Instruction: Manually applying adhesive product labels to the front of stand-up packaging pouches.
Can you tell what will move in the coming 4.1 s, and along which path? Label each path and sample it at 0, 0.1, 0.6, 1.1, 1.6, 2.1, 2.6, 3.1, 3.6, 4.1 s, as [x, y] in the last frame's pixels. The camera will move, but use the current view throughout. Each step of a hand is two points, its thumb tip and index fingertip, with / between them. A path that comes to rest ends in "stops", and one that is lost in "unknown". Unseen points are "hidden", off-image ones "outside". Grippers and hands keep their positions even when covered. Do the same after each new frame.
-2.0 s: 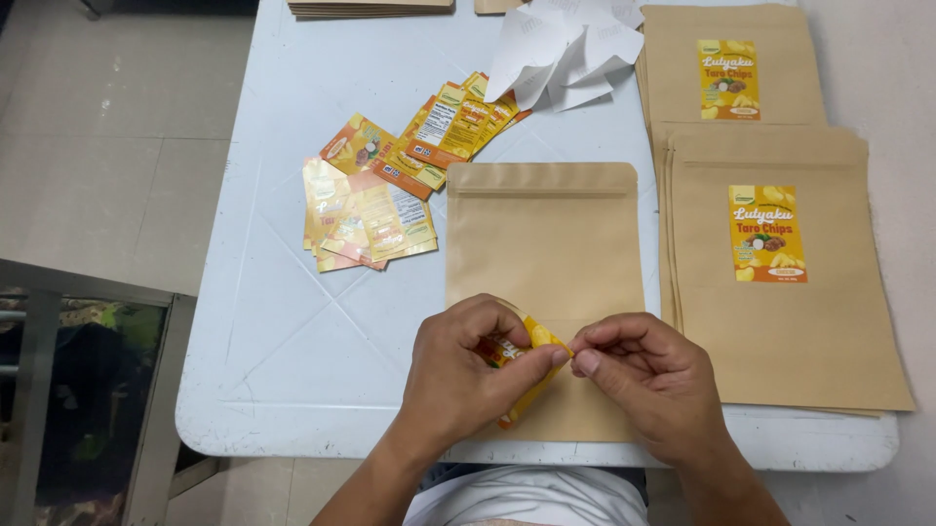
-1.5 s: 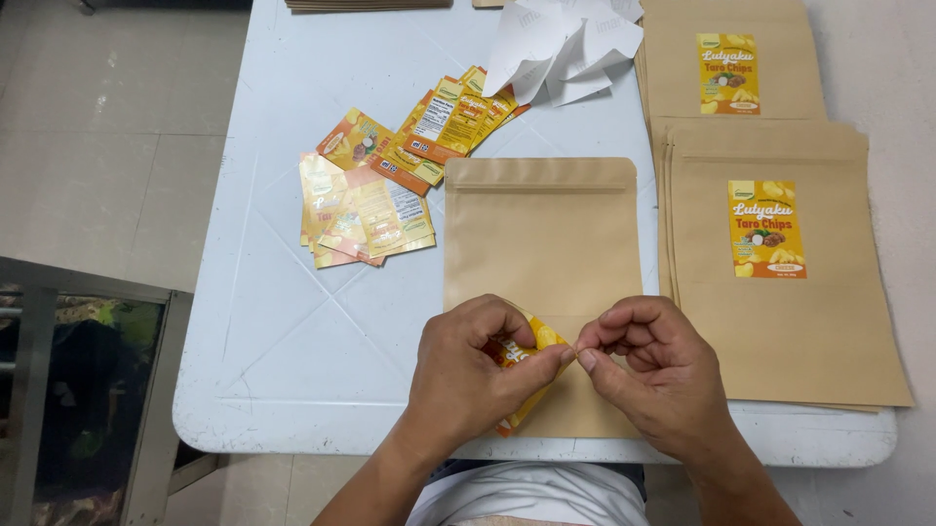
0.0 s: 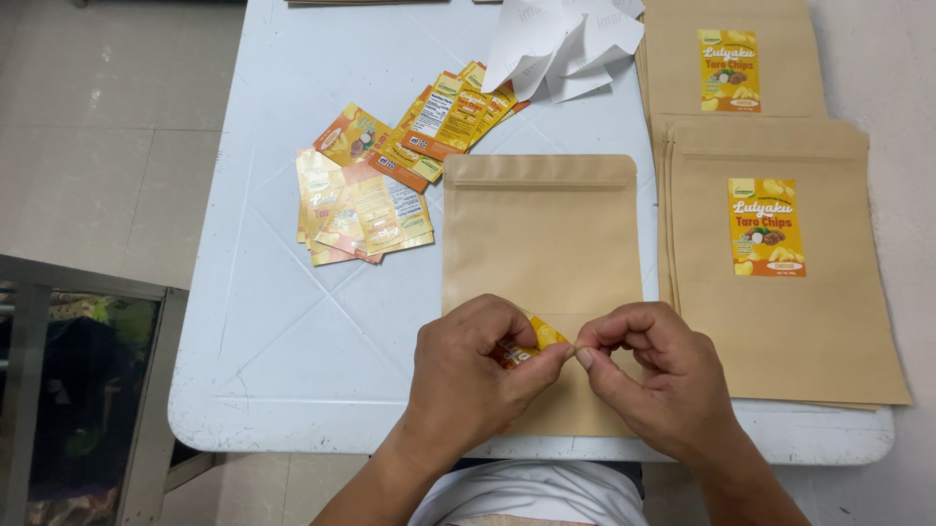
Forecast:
yellow taro chips label: [529, 351] [529, 355] [528, 359] [529, 352] [533, 343] [548, 321] [553, 336] [535, 325] stops
left hand: [567, 345]/[520, 355] [565, 348]/[523, 353] [566, 350]/[524, 358] [567, 346]/[523, 357] [569, 340]/[525, 350] [555, 333]/[548, 324] [576, 341]/[546, 349] [573, 345]/[519, 347] [566, 340]/[508, 350] [563, 337]/[505, 347]
right hand: [583, 358]/[599, 339] [590, 363]/[611, 336] [585, 363]/[609, 338] [582, 359]/[603, 339] [581, 353]/[603, 334] [603, 341]/[638, 316] [600, 346]/[624, 322] [595, 356]/[623, 331] [589, 356]/[611, 333] [584, 356]/[610, 331]

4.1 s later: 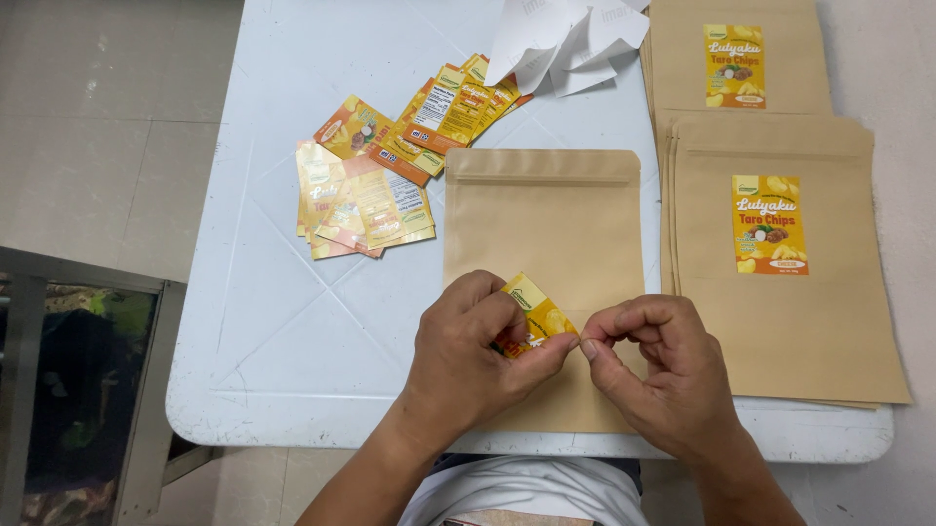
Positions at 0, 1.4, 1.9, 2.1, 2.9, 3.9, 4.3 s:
yellow taro chips label: [532, 321] [548, 290] [559, 292] [556, 291] [563, 355] [567, 289] [541, 253]
left hand: [567, 334]/[508, 343] [572, 324]/[540, 292] [571, 340]/[570, 340] [571, 337]/[566, 337] [515, 342]/[517, 345] [541, 284]/[531, 284] [522, 272]/[500, 238]
right hand: [587, 352]/[613, 328] [601, 344]/[642, 322] [595, 341]/[636, 323] [588, 338]/[596, 331] [600, 327]/[591, 318] [579, 302]/[561, 307] [563, 280]/[571, 277]

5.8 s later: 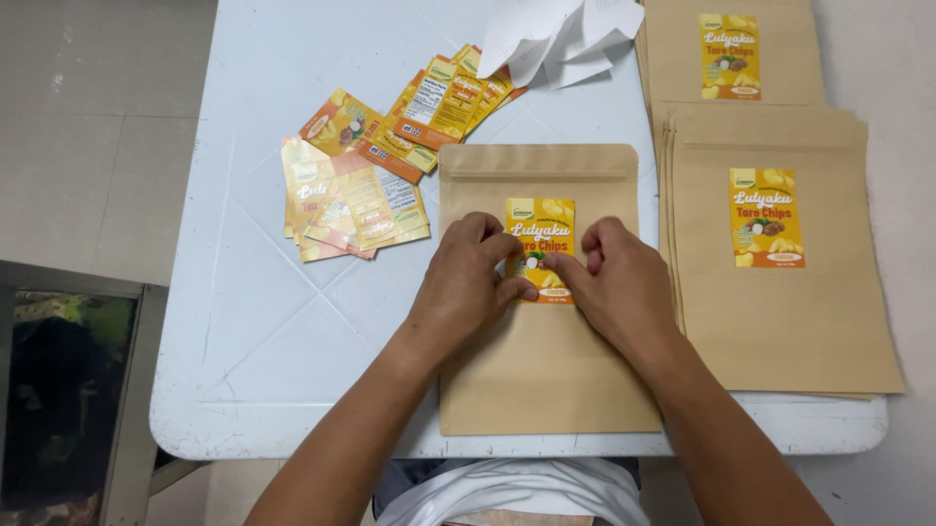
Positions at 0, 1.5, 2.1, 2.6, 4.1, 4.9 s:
yellow taro chips label: [540, 251] [544, 235] [541, 241] [537, 256] [738, 230] [762, 234]
brown kraft pouch: [544, 286] [544, 286] [544, 286] [544, 286] [752, 274] [768, 263]
white label backing paper: hidden [530, 300] [564, 22] [535, 25] hidden hidden
left hand: [531, 285]/[519, 253] [475, 282]/[471, 279] [564, 26]/[534, 12] [471, 289]/[457, 260] [459, 294]/[457, 273] [441, 282]/[439, 258]
right hand: [552, 263]/[586, 257] [495, 314]/[488, 250] [501, 301]/[502, 246] [536, 277]/[551, 221] [869, 210]/[911, 185] [753, 241]/[773, 242]

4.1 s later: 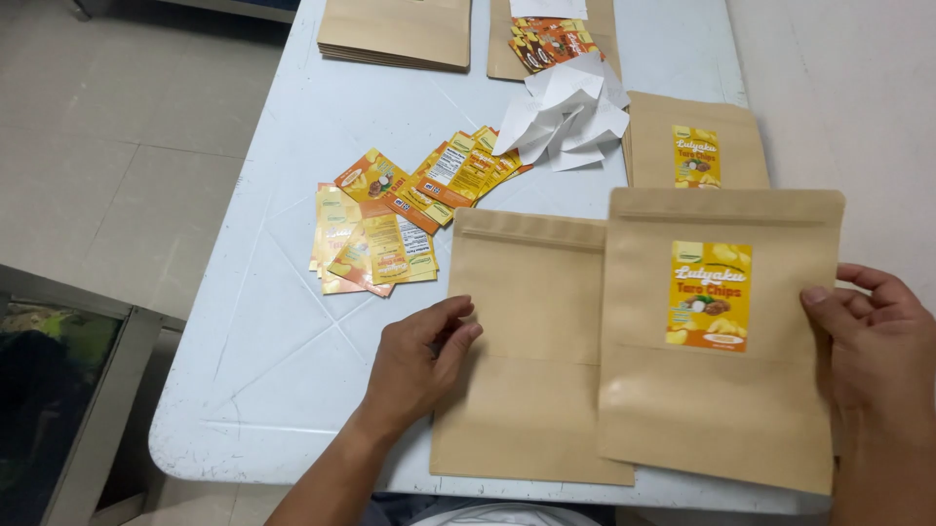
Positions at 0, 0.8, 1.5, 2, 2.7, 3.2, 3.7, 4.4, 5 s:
yellow taro chips label: [708, 297] [729, 300] stops
brown kraft pouch: [720, 336] [736, 327] stops
yellow taro chips label: hidden hidden hidden [338, 232] [333, 232] [271, 241] [299, 261] [507, 349] [512, 380]
small bunch of yellow labels: [345, 237] [345, 237] [345, 237] [345, 237] [353, 246] [324, 254] [334, 258] [338, 292] [338, 292]
left hand: [473, 328]/[471, 310] [457, 317]/[456, 296] [455, 317]/[454, 296] [369, 251]/[310, 213] [338, 232]/[326, 230] [266, 228]/[255, 238] [280, 246]/[278, 249] [511, 354]/[508, 347] [546, 372]/[509, 387]
right hand: [810, 289]/[840, 272] [720, 307]/[737, 310] [701, 315]/[692, 306] [646, 339]/[666, 307] [647, 338]/[669, 307] [646, 337]/[669, 307] [646, 338]/[667, 307] [546, 357]/[540, 339] [564, 378]/[577, 367]

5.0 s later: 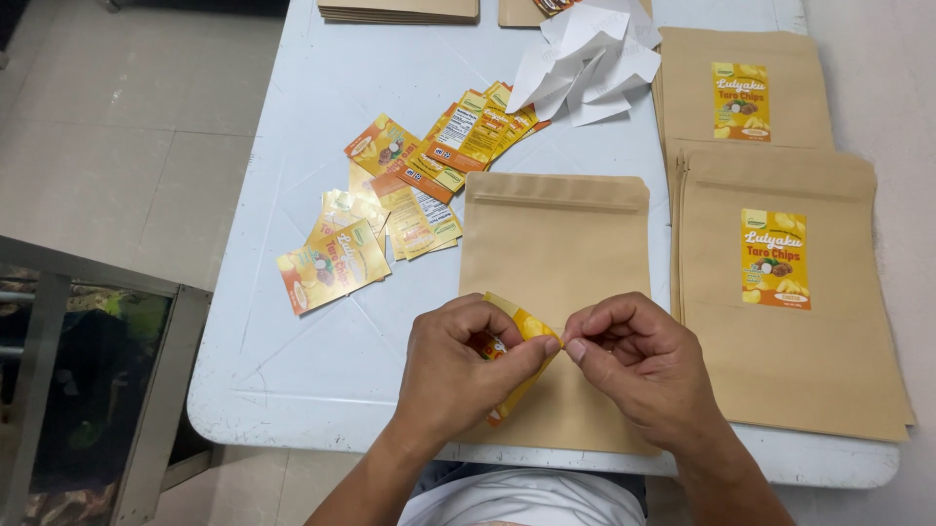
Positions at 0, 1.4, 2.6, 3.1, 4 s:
yellow taro chips label: [519, 351] [523, 335] [541, 310] [534, 313] [539, 324]
left hand: [553, 342]/[515, 358] [558, 347]/[521, 366] [566, 351]/[568, 349] [558, 353]/[561, 369] [557, 361]/[567, 367]
right hand: [575, 348]/[589, 337] [576, 355]/[589, 346] [589, 349]/[616, 330] [577, 359]/[590, 359] [582, 359]/[605, 344]

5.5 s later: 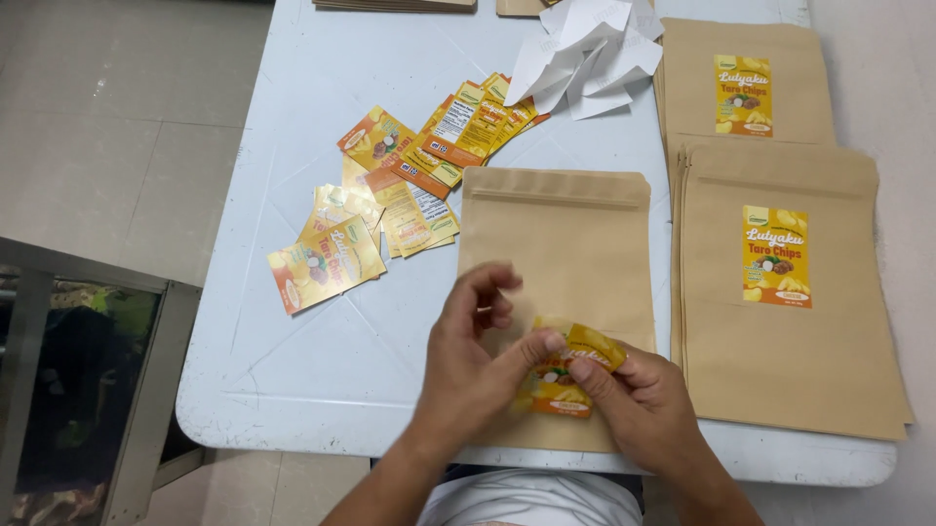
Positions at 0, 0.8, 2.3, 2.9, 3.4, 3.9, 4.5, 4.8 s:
yellow taro chips label: [570, 367] [555, 269] stops
white label backing paper: hidden hidden hidden hidden hidden hidden [518, 327] [399, 355]
left hand: [558, 336]/[515, 278] [544, 270]/[521, 243] [555, 293]/[543, 264] [555, 297]/[545, 267] [555, 299]/[543, 271] [516, 274]/[501, 213] [475, 353]/[466, 295] [378, 370]/[357, 354]
right hand: [575, 369]/[556, 346] [559, 273]/[586, 288] [564, 280]/[599, 280] [562, 276]/[600, 281] [576, 214]/[606, 233] [574, 227]/[588, 231] [567, 237]/[586, 239] [529, 293]/[535, 272]

